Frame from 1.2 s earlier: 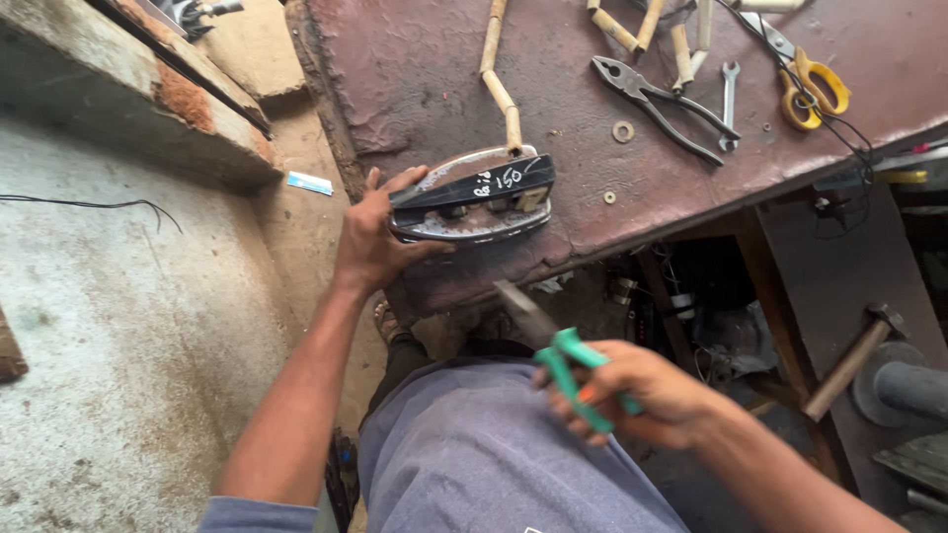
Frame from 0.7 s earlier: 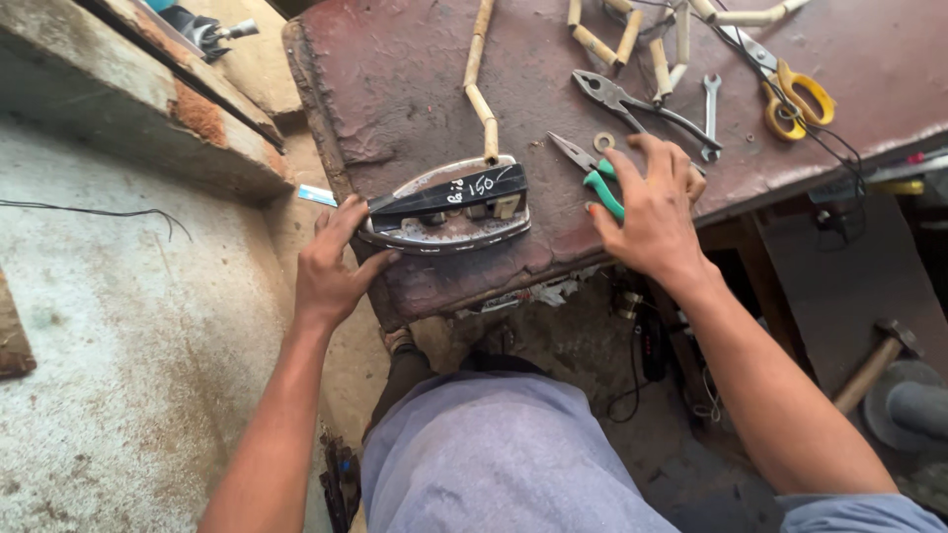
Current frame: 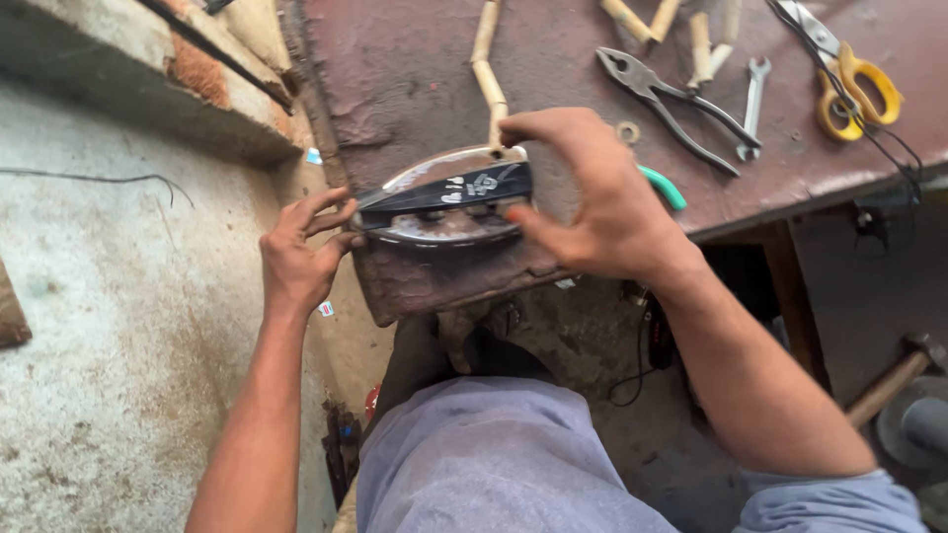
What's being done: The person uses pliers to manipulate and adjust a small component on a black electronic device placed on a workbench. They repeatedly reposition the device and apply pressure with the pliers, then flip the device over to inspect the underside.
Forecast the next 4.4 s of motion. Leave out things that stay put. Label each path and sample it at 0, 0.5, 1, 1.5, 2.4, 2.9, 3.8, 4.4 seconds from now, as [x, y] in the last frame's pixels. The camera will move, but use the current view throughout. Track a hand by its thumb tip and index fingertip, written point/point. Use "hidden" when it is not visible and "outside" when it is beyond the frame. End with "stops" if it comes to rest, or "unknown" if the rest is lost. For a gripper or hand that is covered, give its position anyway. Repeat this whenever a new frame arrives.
clothes iron with black handle: [447, 200] [431, 147] [441, 138] [408, 145] [408, 167] [396, 156] [442, 186] [490, 137]
left hand: [353, 237]/[342, 192] [374, 181]/[343, 135] [375, 177]/[365, 148] [306, 132]/[410, 124] [347, 124]/[423, 87] [310, 102]/[428, 88] [329, 173]/[347, 163] [364, 190]/[376, 178]
right hand: [521, 214]/[517, 131] [425, 169]/[439, 132] [463, 161]/[466, 138] [416, 128]/[435, 136] [435, 162]/[451, 188] [431, 152]/[447, 175] [438, 178]/[458, 170] [484, 109]/[514, 115]

